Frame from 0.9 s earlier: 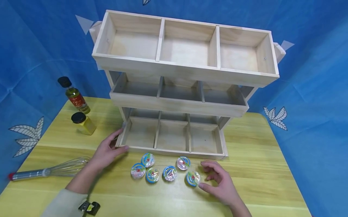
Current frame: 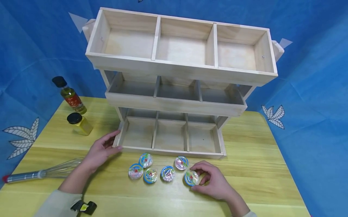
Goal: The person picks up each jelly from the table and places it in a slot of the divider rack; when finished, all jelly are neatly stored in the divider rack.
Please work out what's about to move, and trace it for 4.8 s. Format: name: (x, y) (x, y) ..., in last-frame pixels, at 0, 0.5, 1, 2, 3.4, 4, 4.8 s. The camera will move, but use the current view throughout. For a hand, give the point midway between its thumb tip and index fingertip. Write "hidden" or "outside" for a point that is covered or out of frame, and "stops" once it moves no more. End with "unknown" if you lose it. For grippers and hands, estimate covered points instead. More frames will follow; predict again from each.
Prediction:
green jelly cup: (191, 178) (192, 179) (193, 180) (203, 150) (193, 129) (192, 131) (193, 132)
right hand: (192, 179) (194, 181) (194, 181) (204, 151) (194, 130) (194, 132) (197, 133)

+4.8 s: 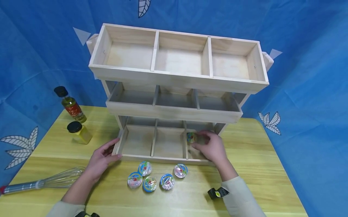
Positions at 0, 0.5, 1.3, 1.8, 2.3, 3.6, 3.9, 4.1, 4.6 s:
pink jelly cup: (181, 171) (181, 171) (181, 171) (180, 172) (180, 173) (196, 167) (202, 156) (202, 151) (197, 145)
right hand: (196, 139) (195, 152) (185, 180) (182, 172) (181, 174) (198, 168) (203, 158) (204, 153) (199, 147)

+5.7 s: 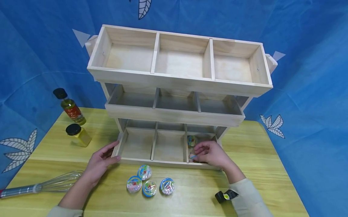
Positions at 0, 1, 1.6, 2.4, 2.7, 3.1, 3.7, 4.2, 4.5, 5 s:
pink jelly cup: (167, 186) (167, 186) (167, 186) (167, 186) (167, 186) (166, 186) (169, 180) (174, 154) (174, 140) (168, 130)
right hand: (195, 154) (194, 152) (186, 168) (167, 187) (167, 188) (166, 188) (168, 181) (174, 156) (174, 141) (168, 131)

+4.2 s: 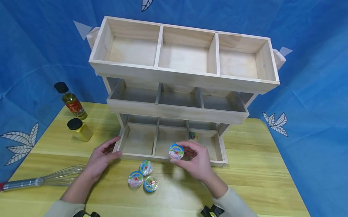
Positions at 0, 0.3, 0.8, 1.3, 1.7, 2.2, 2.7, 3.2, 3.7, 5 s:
pink jelly cup: (176, 151) (176, 137) (170, 126) (165, 128) (164, 131) (163, 132) stops
right hand: (176, 153) (176, 138) (170, 127) (165, 130) (164, 131) (164, 133) (164, 135) (164, 135) (165, 134) (154, 185)

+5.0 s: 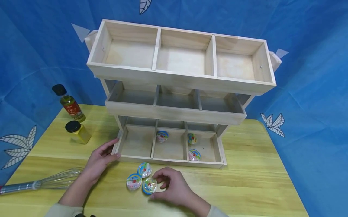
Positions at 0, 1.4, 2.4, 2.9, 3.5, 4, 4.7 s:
green jelly cup: (150, 186) (153, 178) (163, 150) (162, 147) (161, 152) stops
right hand: (153, 187) (154, 179) (164, 151) (162, 147) (162, 151) (164, 151) (165, 149)

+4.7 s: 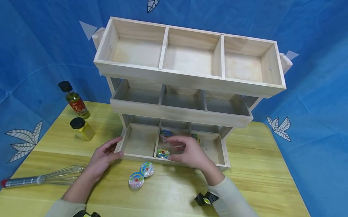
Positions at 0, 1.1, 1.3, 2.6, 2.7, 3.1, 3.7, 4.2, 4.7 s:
pink jelly cup: (136, 180) (136, 180) (135, 180) (130, 186) (130, 186) (131, 189) (133, 181) (136, 159) (135, 135)
right hand: (168, 150) (140, 185) (138, 185) (130, 188) (130, 188) (131, 190) (133, 182) (136, 160) (135, 136)

